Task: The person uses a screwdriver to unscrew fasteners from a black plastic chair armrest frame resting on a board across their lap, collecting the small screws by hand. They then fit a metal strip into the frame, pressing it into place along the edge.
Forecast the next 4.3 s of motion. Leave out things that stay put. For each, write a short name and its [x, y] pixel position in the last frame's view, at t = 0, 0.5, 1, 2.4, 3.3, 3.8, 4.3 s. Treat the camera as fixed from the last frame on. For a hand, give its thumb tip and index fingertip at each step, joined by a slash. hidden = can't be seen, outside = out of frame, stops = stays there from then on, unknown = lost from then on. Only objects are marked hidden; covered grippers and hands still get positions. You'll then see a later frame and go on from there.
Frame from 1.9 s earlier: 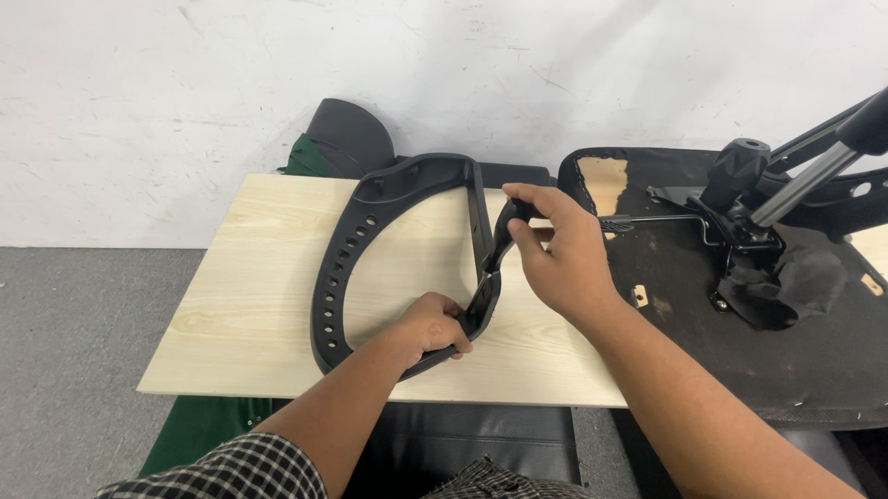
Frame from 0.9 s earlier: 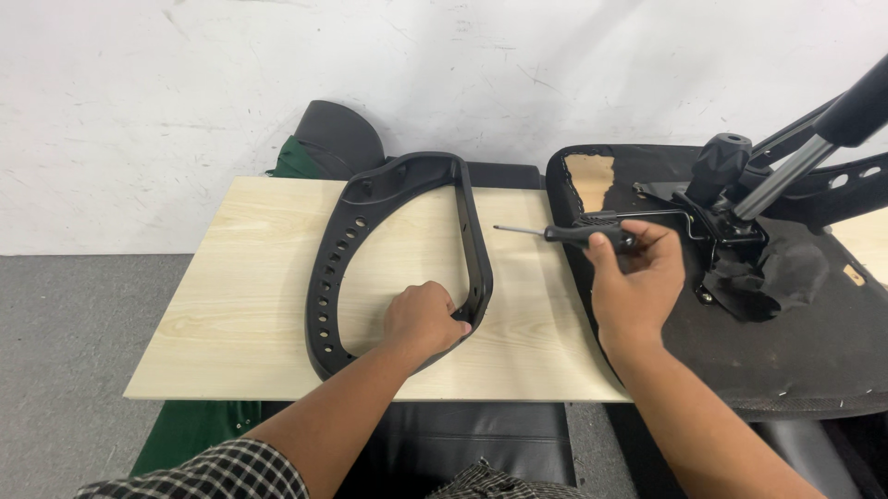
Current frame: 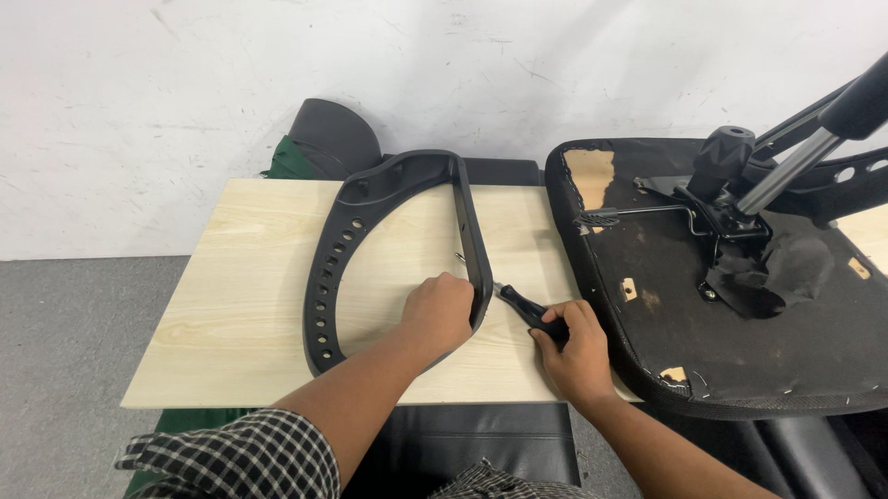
small metal screw: hidden hidden hidden [426, 316] [332, 398] [327, 458] [319, 439]
left hand: [458, 316]/[457, 315] [462, 311]/[453, 307] [459, 315]/[453, 317] [420, 305]/[424, 320] [333, 394]/[345, 398] [320, 453]/[335, 456] [276, 471]/[313, 456]
right hand: [533, 333]/[549, 321] [532, 332]/[548, 320] [533, 332]/[548, 318] [429, 316]/[421, 310] [334, 407]/[339, 403] [328, 463]/[328, 461] [323, 436]/[318, 435]

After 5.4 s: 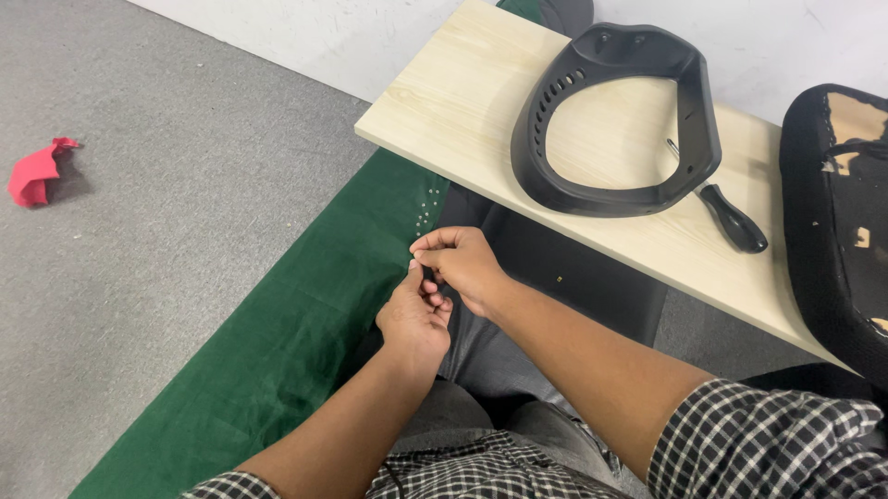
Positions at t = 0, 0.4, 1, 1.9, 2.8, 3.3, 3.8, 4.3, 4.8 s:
left hand: [414, 260]/[421, 276] [417, 265]/[425, 281] [421, 270]/[428, 283] [426, 272]/[429, 288] [425, 276]/[431, 293] [426, 277]/[430, 294] [429, 278]/[433, 294] [430, 280]/[431, 293] [415, 265]/[433, 293]
right hand: [419, 252]/[415, 252] [418, 256]/[420, 251] [419, 262]/[423, 269] [422, 258]/[419, 269] [425, 264]/[419, 262] [426, 265]/[417, 263] [427, 265]/[429, 276] [427, 267]/[429, 270] [429, 263]/[426, 264]

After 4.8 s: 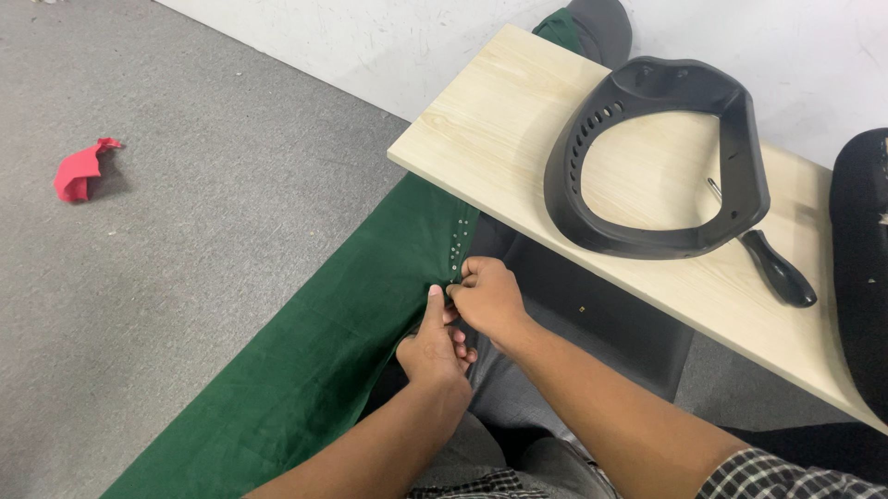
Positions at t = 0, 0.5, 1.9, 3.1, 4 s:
black-handled screwdriver: [764, 254] [764, 254] [764, 254] [764, 254] [801, 260]
left hand: [437, 291]/[453, 321] [433, 281]/[439, 304] [448, 291]/[457, 310] [669, 259]/[644, 285] [729, 268]/[712, 240]
right hand: [451, 289]/[448, 290] [451, 286]/[447, 289] [451, 289]/[452, 298] [722, 290]/[721, 289] [755, 315]/[757, 295]

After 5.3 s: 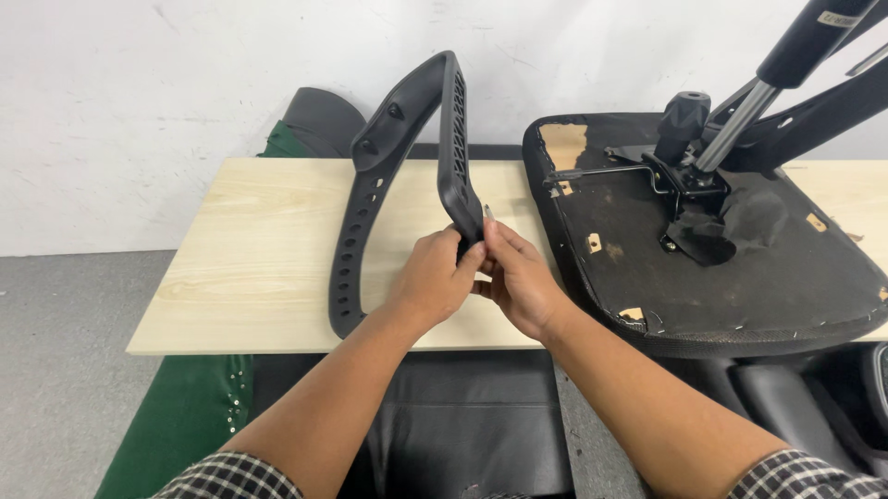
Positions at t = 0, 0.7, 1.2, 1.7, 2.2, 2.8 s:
black plastic armrest frame: [407, 201] [420, 224] [427, 236] stops
left hand: [481, 243]/[474, 247] [376, 237]/[401, 245] [373, 281]/[400, 317] [375, 278]/[400, 318] stops
right hand: [492, 222]/[464, 233] [424, 315]/[426, 303] [422, 333]/[427, 307] [427, 331]/[428, 313] [419, 344]/[435, 308] [420, 339]/[422, 309]

